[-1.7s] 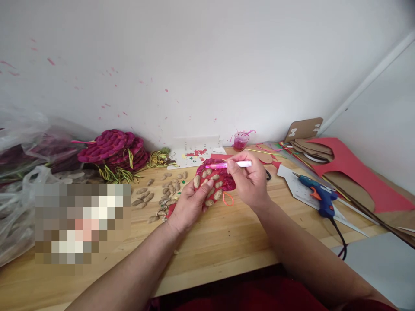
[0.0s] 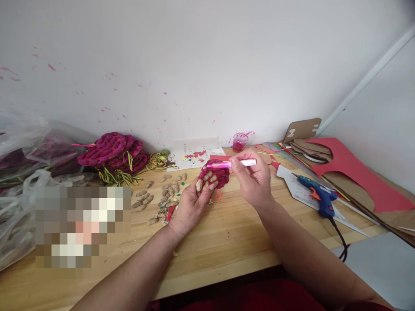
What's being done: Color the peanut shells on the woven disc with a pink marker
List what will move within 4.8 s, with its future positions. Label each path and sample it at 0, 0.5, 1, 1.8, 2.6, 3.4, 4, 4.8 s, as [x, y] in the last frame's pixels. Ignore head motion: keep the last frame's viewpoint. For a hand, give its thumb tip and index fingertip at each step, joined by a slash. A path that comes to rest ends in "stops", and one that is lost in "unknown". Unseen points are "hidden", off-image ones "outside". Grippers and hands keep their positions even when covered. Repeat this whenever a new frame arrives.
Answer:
left hand: [216, 184]/[217, 181] [213, 184]/[213, 176] [212, 183]/[213, 175] [214, 183]/[215, 181] [215, 184]/[215, 184] [215, 184]/[215, 183] [215, 183]/[212, 186] [214, 181]/[208, 185]
right hand: [233, 159]/[232, 163] [230, 166]/[230, 166] [232, 164]/[232, 166] [233, 161]/[233, 163] [232, 163]/[232, 164] [230, 166]/[231, 167] [229, 164]/[229, 165] [225, 166]/[225, 169]

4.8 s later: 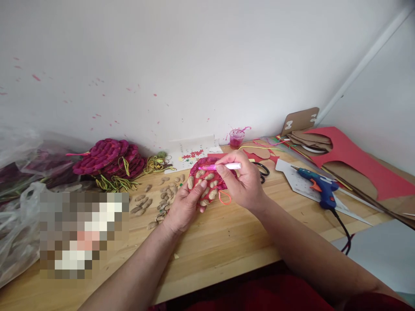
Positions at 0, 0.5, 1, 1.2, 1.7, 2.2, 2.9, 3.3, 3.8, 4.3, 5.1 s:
pink and white marker: [220, 167] [224, 164] [222, 164] [220, 167] [215, 172] [218, 168] [218, 168] [212, 174] [222, 165] [224, 164] [221, 168]
right hand: [218, 165]/[219, 168] [220, 162]/[222, 165] [219, 163]/[221, 165] [218, 165]/[218, 168] [213, 170]/[214, 172] [216, 166]/[218, 168] [216, 166]/[219, 168] [210, 173]/[211, 176] [219, 161]/[222, 165] [220, 161]/[223, 165] [218, 166]/[220, 169]

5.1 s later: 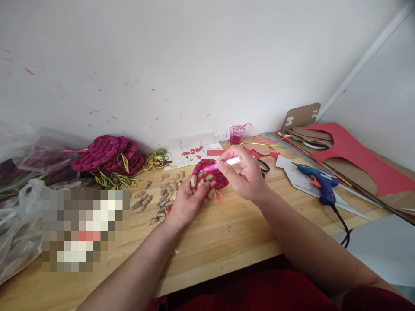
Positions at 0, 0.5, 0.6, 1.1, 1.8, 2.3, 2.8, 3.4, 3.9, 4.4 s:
magenta woven disc with peanut shells: [209, 176] [208, 173] [209, 174] [205, 172] [206, 173] [206, 172] [205, 171] stops
pink and white marker: [222, 164] [221, 164] [223, 162] [255, 135] [242, 127] [248, 121] [237, 135] [213, 164] [211, 167] [211, 168]
left hand: [213, 182]/[209, 183] [212, 180]/[211, 175] [212, 181]/[211, 176] [209, 176]/[206, 181] [212, 176]/[209, 175] [209, 174]/[208, 172] [208, 173]/[208, 172] [208, 177]/[203, 186] stops
right hand: [218, 162]/[221, 165] [219, 160]/[222, 163] [220, 159]/[223, 162] [258, 125]/[257, 132] [236, 126]/[240, 129] [239, 122]/[242, 125] unknown

